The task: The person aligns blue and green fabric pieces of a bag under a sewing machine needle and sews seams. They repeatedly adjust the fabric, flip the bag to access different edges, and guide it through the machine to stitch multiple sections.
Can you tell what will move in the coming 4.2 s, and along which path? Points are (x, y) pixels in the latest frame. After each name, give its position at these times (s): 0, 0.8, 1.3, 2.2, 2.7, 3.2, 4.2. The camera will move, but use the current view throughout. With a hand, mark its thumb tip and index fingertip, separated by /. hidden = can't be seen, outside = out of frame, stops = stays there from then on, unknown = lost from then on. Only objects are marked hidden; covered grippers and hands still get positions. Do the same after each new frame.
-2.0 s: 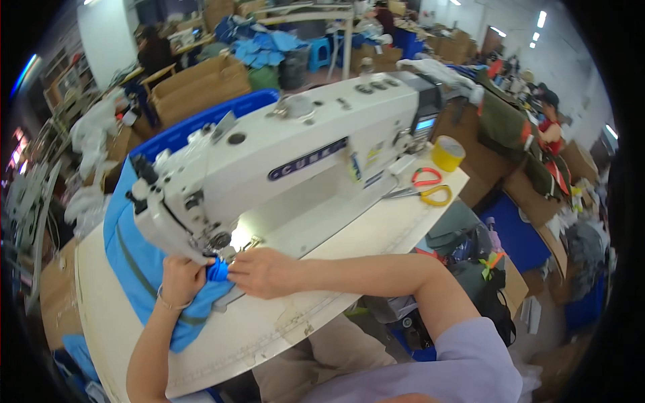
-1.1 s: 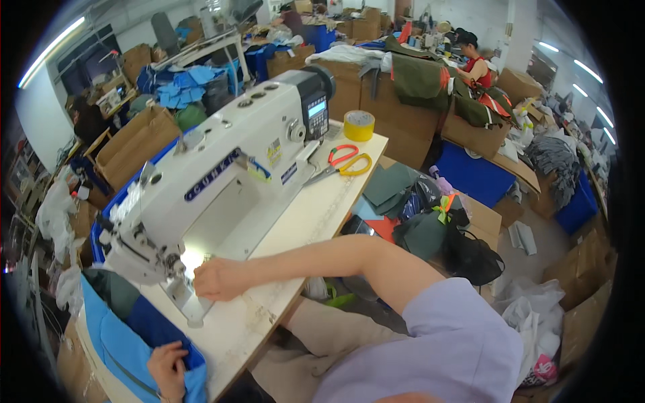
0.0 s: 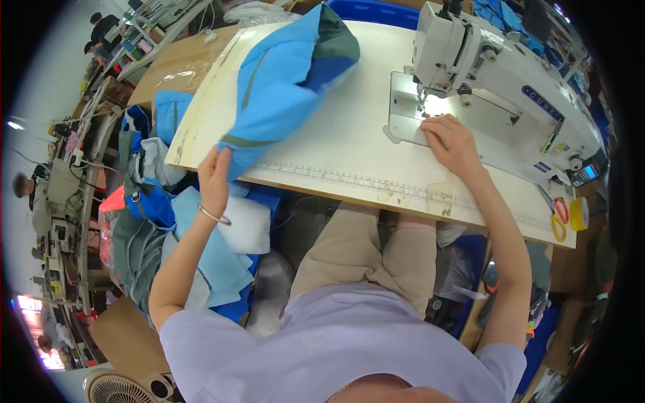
light blue bag shell with navy mesh and green panels: (287, 86) (236, 76) (305, 143) (293, 159) (297, 156) (299, 145) (308, 155)
left hand: (226, 148)/(233, 143) (164, 133)/(171, 124) (276, 221)/(287, 197) (273, 235)/(281, 226) (286, 219)/(290, 211) (297, 195)/(303, 174) (314, 203)/(328, 191)
right hand: (430, 131)/(426, 127) (431, 132)/(427, 126) (433, 130)/(428, 123) (343, 159)/(346, 153) (353, 142)/(354, 138) (355, 144)/(358, 139) (362, 157)/(363, 149)

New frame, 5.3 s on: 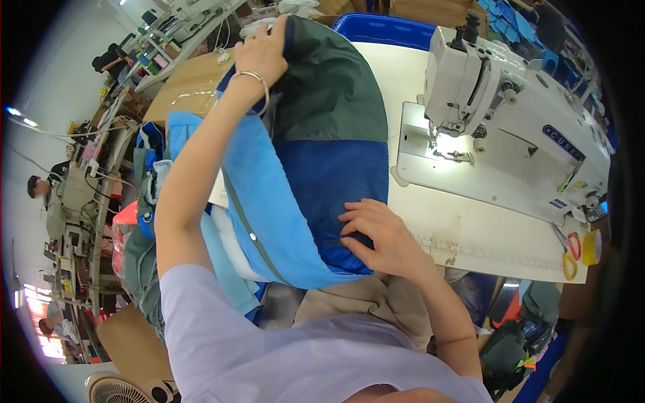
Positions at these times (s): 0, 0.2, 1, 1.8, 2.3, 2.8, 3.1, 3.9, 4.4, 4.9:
light blue bag shell with navy mesh and green panels: (307, 161) (299, 161) (298, 161) (303, 195) (323, 197) (328, 202) (324, 204) (331, 118) (369, 58) hidden
blue and green bag shell with gray lining: (151, 186) (151, 186) (151, 186) (151, 186) (151, 186) (151, 186) (151, 186) (151, 186) (151, 186) (157, 200)
left hand: (276, 55)/(286, 17) (248, 51)/(271, 19) (186, 31)/(210, 9) (203, 33)/outside (328, 196)/(341, 184) (327, 196)/(341, 187) (323, 197)/(338, 187) (325, 111)/(330, 84) (377, 90)/(373, 65) (174, 168)/(167, 161)
right hand: (347, 242)/(350, 233) (344, 241)/(347, 233) (349, 226)/(352, 216) (367, 184)/(371, 181) (374, 192)/(375, 185) (379, 226)/(375, 188) (395, 232)/(375, 191) (377, 224)/(381, 199) (379, 227)/(376, 207) (384, 221)/(379, 205)

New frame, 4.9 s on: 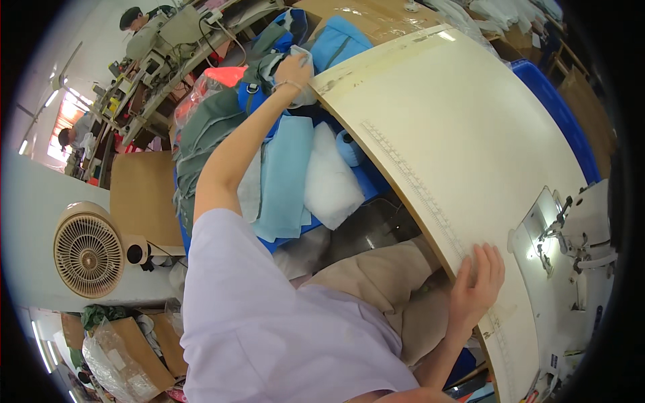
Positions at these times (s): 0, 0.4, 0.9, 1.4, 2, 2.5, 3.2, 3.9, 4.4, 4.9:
blue and green bag shell with gray lining: (274, 81) (285, 82) (261, 59) (337, 75) (505, 163) (497, 161) (463, 195) (484, 236) (442, 287) (446, 281)
left hand: (310, 65)/(306, 54) (318, 91)/(306, 87) (227, 0)/outside unknown
right hand: (470, 262)/(478, 248) (477, 265)/(482, 252) (476, 259)/(482, 247) (473, 253)/(479, 243) (484, 256)/(506, 237) (492, 222)/(503, 203) (461, 275)/(483, 259) (563, 320)/(582, 302) (539, 315)/(565, 302) (528, 301)/(557, 286)

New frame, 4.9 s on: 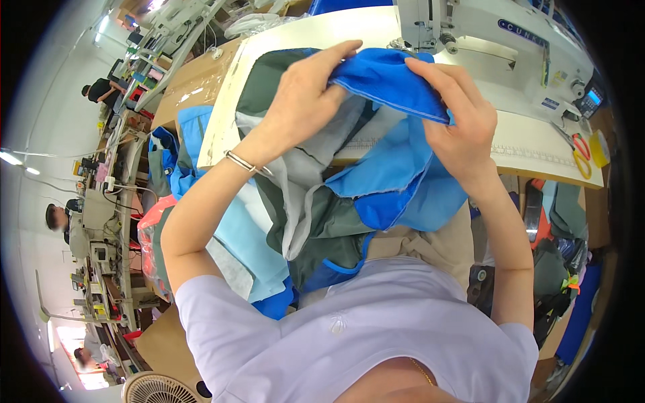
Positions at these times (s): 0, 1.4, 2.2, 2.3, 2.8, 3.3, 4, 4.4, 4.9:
blue and green bag shell with gray lining: (348, 161) (245, 156) (333, 149) (332, 161) (276, 157) (222, 156) (219, 194) (250, 187) (289, 148)
left hand: (343, 79)/(353, 44) (137, 36)/(149, 22) (229, 123)/(240, 97) (260, 98)/(275, 61) (175, 47)/(179, 25) unknown
right hand: (428, 98)/(411, 61) (337, 209)/(351, 152) (462, 54)/(434, 49) (427, 45)/(391, 43) (370, 70)/(375, 45) (269, 177)/(300, 116) (303, 194)/(277, 166) (359, 231)/(340, 217) (450, 79)/(445, 17)

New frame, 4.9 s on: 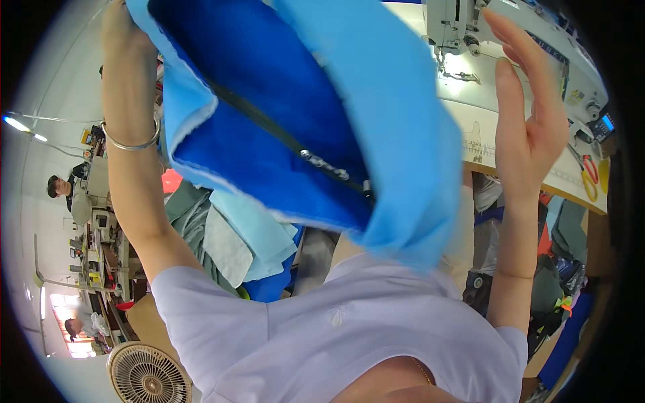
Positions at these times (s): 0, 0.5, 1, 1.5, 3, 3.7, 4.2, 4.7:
blue and green bag shell with gray lining: (307, 126) (280, 89) (318, 88) (318, 88) (329, 75) (268, 69) (291, 81) (295, 125)
left hand: outside (119, 2)/outside (205, 67)/(197, 57) (279, 53)/(276, 56) (326, 41)/(315, 32) (143, 9)/(149, 4) outside (182, 0)/(193, 16)
right hand: (474, 75)/(474, 17) (438, 21)/outside (402, 74)/(392, 55) (408, 71)/(408, 42) (387, 43)/(378, 57) (424, 45)/(414, 54) (299, 137)/(300, 126) (334, 20)/(295, 55)

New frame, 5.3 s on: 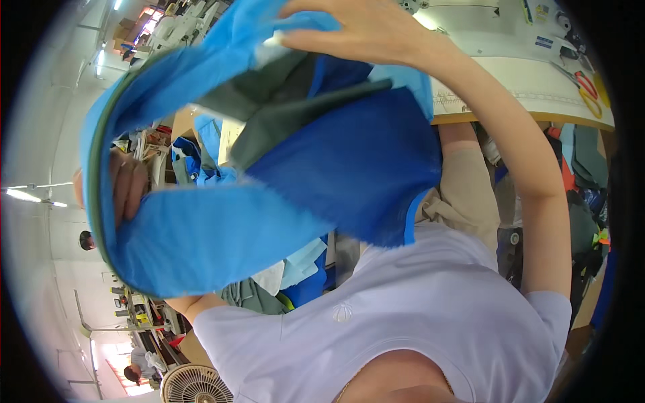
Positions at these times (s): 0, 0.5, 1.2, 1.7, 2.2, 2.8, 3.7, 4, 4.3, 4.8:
blue and green bag shell with gray lining: (272, 161) (240, 192) (367, 115) (318, 169) (294, 164) (268, 129) (346, 106) (361, 96) (362, 83) (358, 80)
left hand: (80, 177)/(91, 189) (93, 152)/(107, 137) (349, 226)/(363, 172) (214, 169)/(219, 159) (149, 169)/(156, 161) outside (391, 73)/(395, 48) (403, 62)/(398, 36) (405, 49)/(396, 36) (333, 51)/(324, 57)
right hand: (293, 47)/(289, 19) (269, 122)/(253, 72) outside unknown

